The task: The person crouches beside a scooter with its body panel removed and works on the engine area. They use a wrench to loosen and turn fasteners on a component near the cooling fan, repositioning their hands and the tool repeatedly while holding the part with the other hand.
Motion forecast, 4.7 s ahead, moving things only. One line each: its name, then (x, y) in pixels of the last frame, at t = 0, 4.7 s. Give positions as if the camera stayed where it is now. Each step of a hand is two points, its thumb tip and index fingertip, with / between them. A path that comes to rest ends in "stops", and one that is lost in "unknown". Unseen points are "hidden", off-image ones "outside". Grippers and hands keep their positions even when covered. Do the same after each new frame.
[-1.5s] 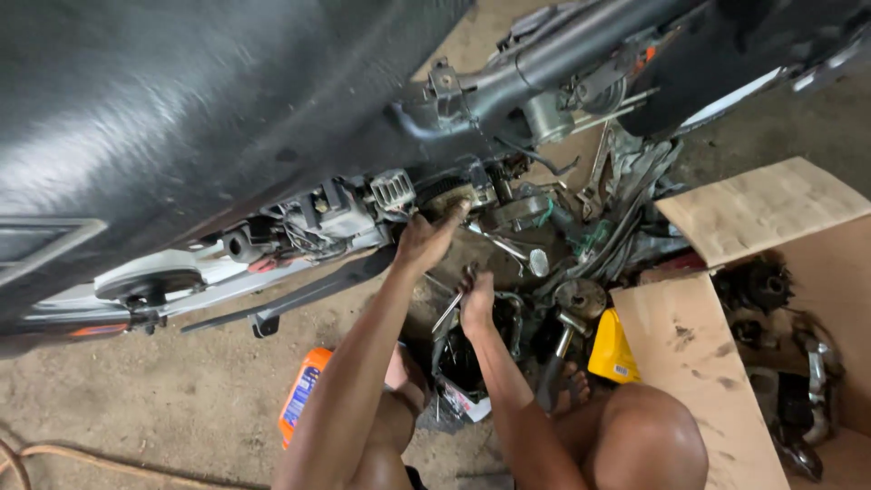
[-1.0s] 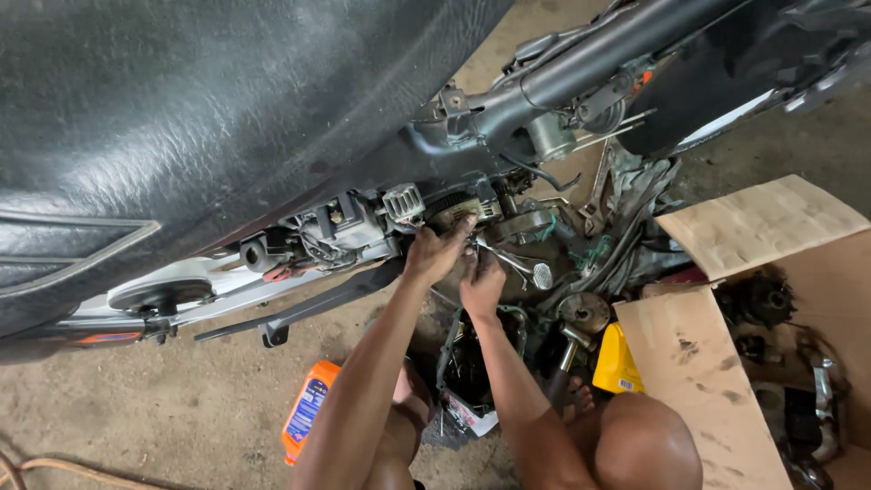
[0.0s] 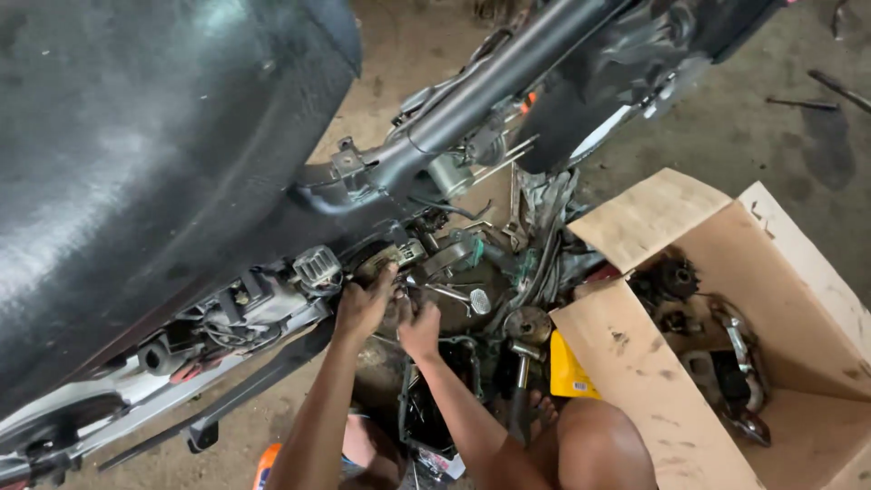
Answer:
left hand: (399, 269)/(371, 296) (377, 308)/(361, 275)
right hand: (407, 295)/(404, 297) (411, 319)/(405, 314)

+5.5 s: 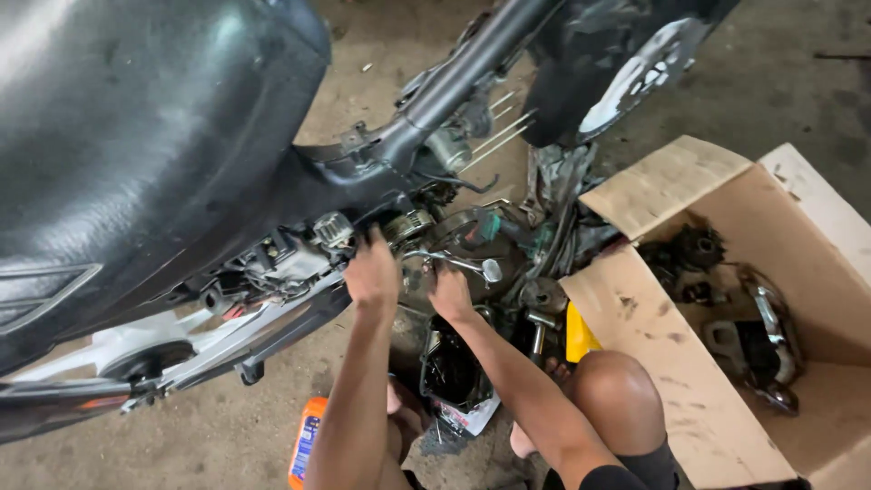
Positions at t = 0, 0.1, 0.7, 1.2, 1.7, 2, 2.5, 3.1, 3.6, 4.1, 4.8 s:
metal socket wrench: (429, 269) (429, 268) (421, 280) (426, 265) (422, 275) (426, 295) (431, 276) (430, 263) (431, 269) stops
left hand: (396, 262)/(377, 241) (399, 256)/(378, 236) (403, 254)/(390, 244) (403, 257)/(390, 248) (401, 257)/(397, 263) (400, 257)/(393, 257) (405, 257)/(393, 258) (405, 256)/(394, 255) (402, 257)/(392, 253) (403, 254)/(392, 252) (389, 260)/(395, 266)

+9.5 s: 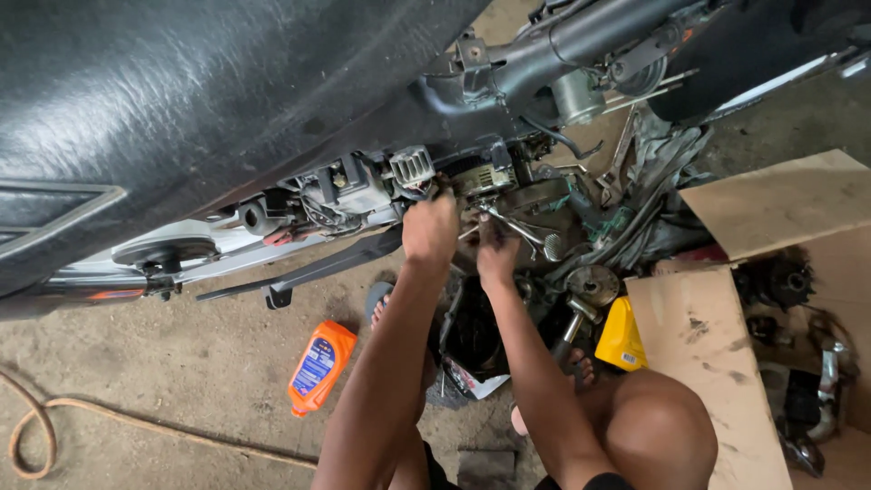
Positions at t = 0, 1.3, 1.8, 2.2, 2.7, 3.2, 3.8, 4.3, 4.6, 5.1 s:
right hand: (482, 223)/(489, 224) (485, 227)/(490, 229) (483, 226)/(477, 232) (479, 229)/(476, 234) (479, 218)/(483, 226) (481, 223)/(476, 224) (479, 219)/(460, 235) (478, 220)/(482, 226) (476, 216)/(458, 233) (477, 216)/(485, 224)

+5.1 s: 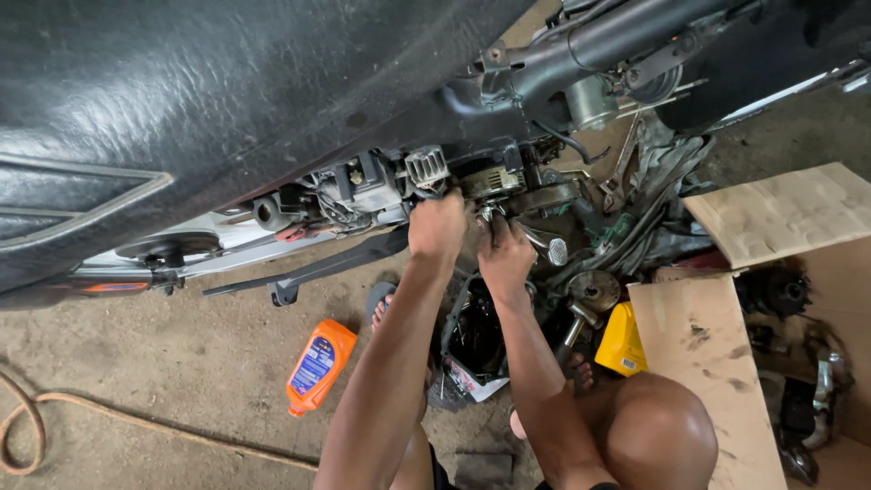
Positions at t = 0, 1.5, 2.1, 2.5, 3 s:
right hand: (484, 217)/(492, 226) (480, 223)/(482, 229) (481, 223)/(481, 229) (481, 223)/(472, 226) (484, 219)/(490, 221)

